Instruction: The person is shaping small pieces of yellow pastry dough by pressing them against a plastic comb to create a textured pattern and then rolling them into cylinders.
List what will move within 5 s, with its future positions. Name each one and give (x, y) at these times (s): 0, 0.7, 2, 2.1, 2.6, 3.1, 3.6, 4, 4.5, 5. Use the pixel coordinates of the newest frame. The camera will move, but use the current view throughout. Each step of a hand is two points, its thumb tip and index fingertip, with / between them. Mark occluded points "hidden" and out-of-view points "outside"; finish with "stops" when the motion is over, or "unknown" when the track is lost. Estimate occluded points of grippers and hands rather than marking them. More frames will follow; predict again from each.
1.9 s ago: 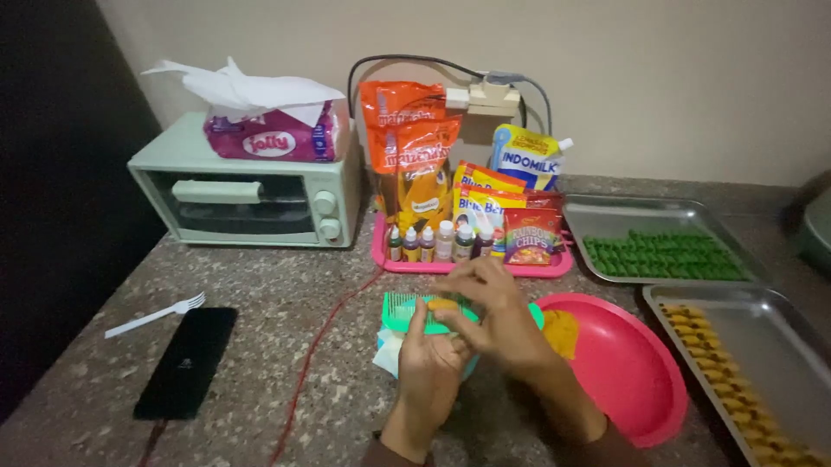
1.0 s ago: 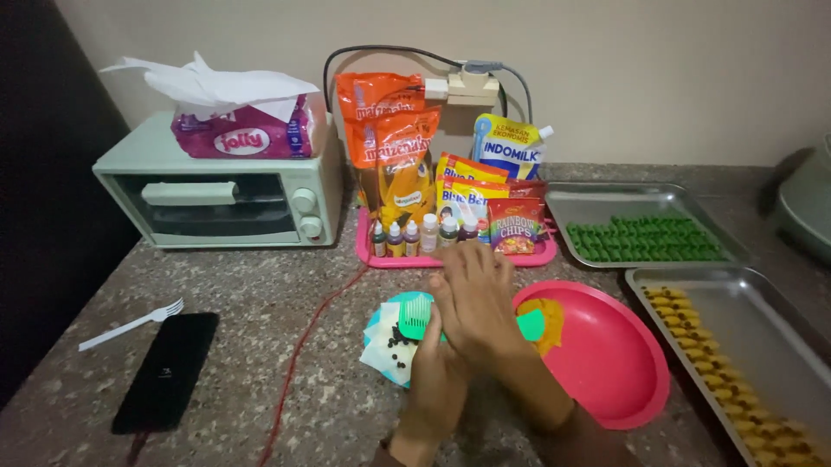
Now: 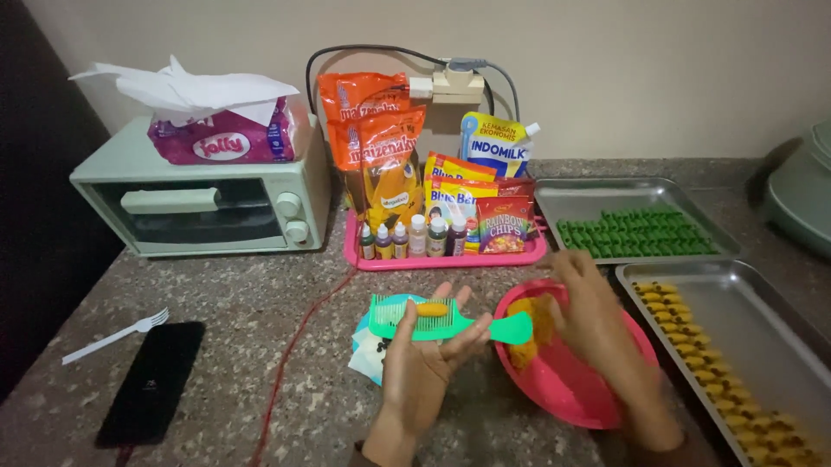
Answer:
green plastic comb: (441, 323) (423, 331) (397, 318) (393, 317) (364, 318) (317, 324) (331, 323) (353, 323) (344, 320) (344, 323)
small yellow dough piece: (432, 309) (430, 321) (388, 310) (383, 308) (352, 313) (307, 317) (321, 315) (348, 315) (363, 318) (365, 322)
left hand: (407, 304)/(444, 287) (408, 311)/(446, 292) (365, 301)/(401, 277) (360, 299)/(396, 278) (332, 307)/(364, 281) (284, 312)/(318, 286) (295, 311)/(331, 285) (324, 308)/(359, 284) (347, 314)/(388, 313) (350, 314)/(386, 318)
right hand: (552, 302)/(544, 265) (433, 342)/(430, 313) (568, 305)/(561, 302) (568, 310)/(569, 304) (561, 307)/(553, 288) (407, 369)/(401, 366) (391, 381)/(393, 379) (373, 325)/(379, 318) (366, 318)/(367, 310) (374, 322)/(363, 319)

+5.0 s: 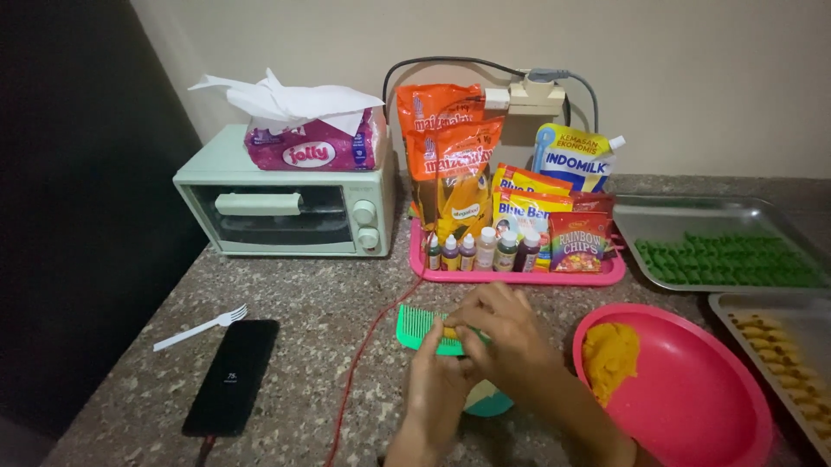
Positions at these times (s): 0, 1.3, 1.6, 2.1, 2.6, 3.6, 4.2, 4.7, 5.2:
green plastic comb: (426, 330) (433, 335) (432, 331) (435, 333) (439, 330) (494, 338) (661, 372) (700, 389) (723, 409)
small yellow dough piece: (451, 332) (441, 325) (453, 329) (459, 327) (470, 332) (525, 342) (689, 371) (776, 402) (824, 424)
left hand: (433, 322)/(467, 329) (418, 318)/(451, 297) (433, 323)/(465, 300) (439, 323)/(482, 331) (441, 321)/(481, 333) (489, 326)/(528, 316) (650, 352)/(685, 333) (697, 370)/(745, 357) (708, 384)/(771, 404)
right hand: (463, 333)/(453, 329) (464, 345)/(459, 341) (464, 340)/(459, 336) (462, 349)/(465, 343) (467, 345)/(461, 321) (536, 364)/(530, 336) (771, 394)/(753, 367) (780, 425)/(766, 385) (809, 433)/(795, 412)

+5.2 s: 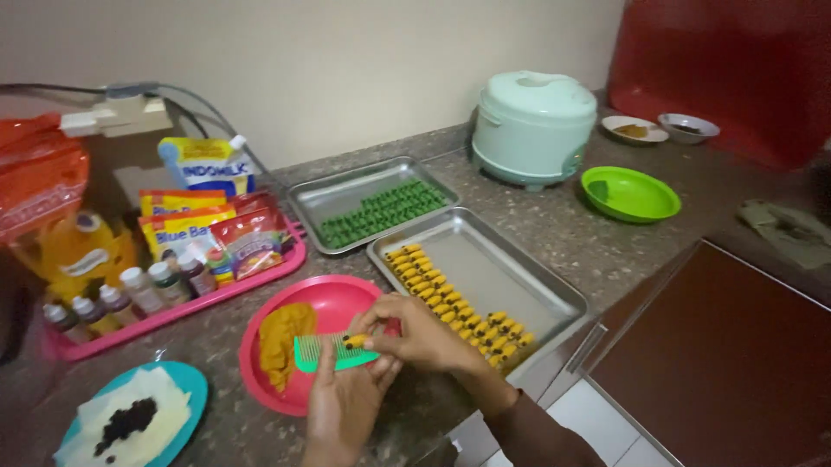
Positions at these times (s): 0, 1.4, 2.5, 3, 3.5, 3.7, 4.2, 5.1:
green plastic comb: (340, 353) (365, 342) (181, 336) (191, 354) (198, 347) (199, 347) (197, 349) (193, 350)
small yellow dough piece: (357, 340) (494, 310) (484, 319) stops
left hand: (327, 339)/(369, 331) (325, 334)/(369, 307) (123, 338)/(172, 296) (144, 366)/(176, 325) (153, 360)/(184, 319) (155, 360)/(187, 320) (151, 364)/(181, 321) (151, 362)/(179, 319)
right hand: (370, 346)/(361, 334) (506, 305)/(490, 300) (333, 331)/(320, 345) (312, 348)/(276, 329) (305, 358)/(264, 345) (304, 359)/(269, 349) (307, 364)/(279, 360) (313, 377)/(290, 387)

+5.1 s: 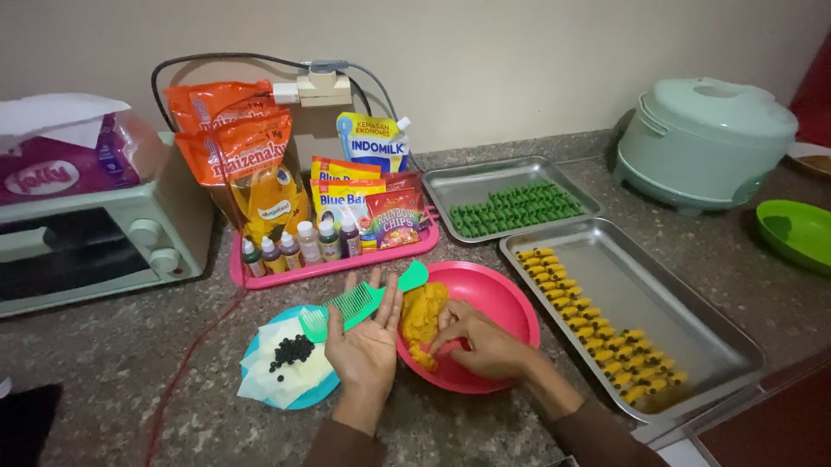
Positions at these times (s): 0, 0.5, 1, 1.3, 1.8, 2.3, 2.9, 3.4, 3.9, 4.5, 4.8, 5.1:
green plastic comb: (362, 302) (364, 302) (367, 300) (370, 301) (362, 299) (370, 301) (369, 303) (376, 302) (366, 305) (365, 300) (369, 300) (347, 314)
small yellow dough piece: (427, 354) (428, 358) (444, 325) (375, 341) (369, 345) (375, 343) (369, 349) (369, 351) (368, 353) (367, 356) (373, 354) hidden
left hand: (331, 305)/(353, 272) (334, 304)/(355, 273) (337, 302)/(359, 269) (343, 305)/(369, 269) (336, 296)/(360, 266) (346, 301)/(369, 269) (343, 303)/(364, 268) (347, 301)/(378, 271) (333, 306)/(368, 274) (332, 302)/(362, 270) (338, 300)/(371, 267) (367, 308)/(397, 268)
right hand: (457, 353)/(435, 357) (436, 368)/(434, 366) (458, 327)/(442, 322) (397, 361)/(374, 337) (407, 374)/(377, 364) (391, 339)/(398, 340) (382, 358)/(375, 354) (384, 352)/(363, 339) (371, 372)/(364, 372) (459, 313)/(465, 302) (455, 304)/(435, 290) (348, 326)/(332, 272)

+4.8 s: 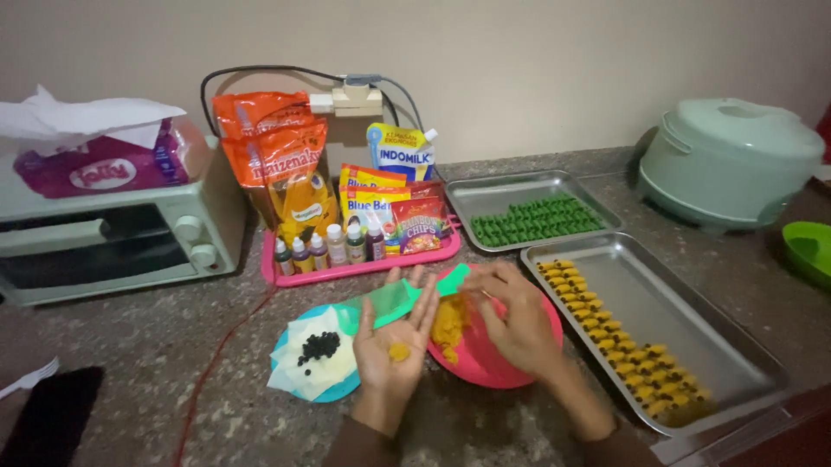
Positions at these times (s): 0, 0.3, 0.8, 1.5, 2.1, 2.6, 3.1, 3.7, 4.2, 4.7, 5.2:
green plastic comb: (396, 300) (378, 310) (365, 308) (462, 302) (391, 299) (389, 310) (372, 305) (355, 308) (364, 314) (369, 318) (381, 318)
small yellow dough piece: (399, 352) hidden hidden hidden (397, 351) hidden hidden hidden (381, 355) hidden hidden
left hand: (367, 298)/(399, 268) (396, 306)/(426, 269) (349, 301)/(393, 268) (382, 320)/(401, 281) (351, 301)/(387, 266) (382, 309)/(422, 281) (356, 306)/(388, 284) (338, 308)/(372, 280) (344, 309)/(397, 285) (376, 309)/(415, 277) (395, 309)/(421, 271)
right hand: (481, 305)/(462, 291) (380, 320)/(367, 269) (394, 331)/(371, 272) (359, 298)/(346, 245) (473, 272)/(472, 268) (404, 299)/(403, 256) (394, 283)/(406, 240) (371, 313)/(370, 260) (380, 307)/(375, 262) (380, 288)/(381, 247) (384, 287)/(387, 246)

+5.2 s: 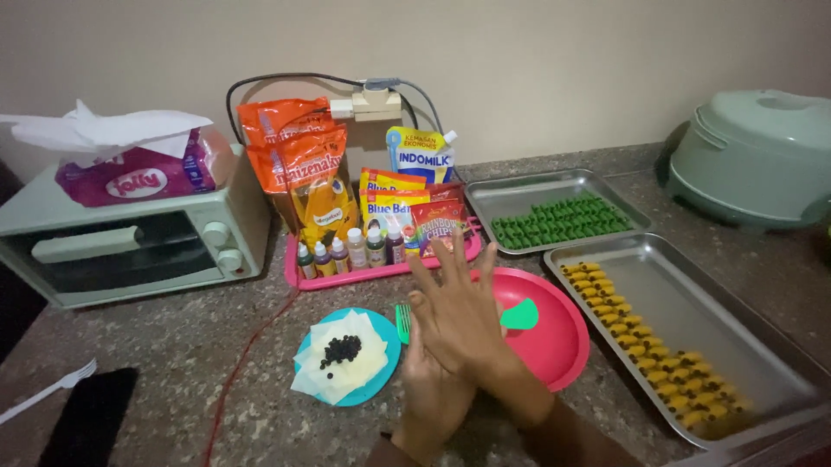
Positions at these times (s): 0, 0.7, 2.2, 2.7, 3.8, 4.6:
green plastic comb: (405, 323) (448, 332) (449, 336) (451, 334) (445, 333) (434, 330)
left hand: (419, 314)/(445, 276) (424, 317)/(475, 305) (452, 329)/(510, 328) (433, 326)/(476, 310) (429, 316)/(489, 308) (409, 317)/(473, 310)
right hand: (409, 292)/(410, 250) (460, 263)/(451, 240) (456, 271)/(452, 256) (470, 293)/(458, 272) (446, 341)/(442, 314) (447, 347)/(439, 323)

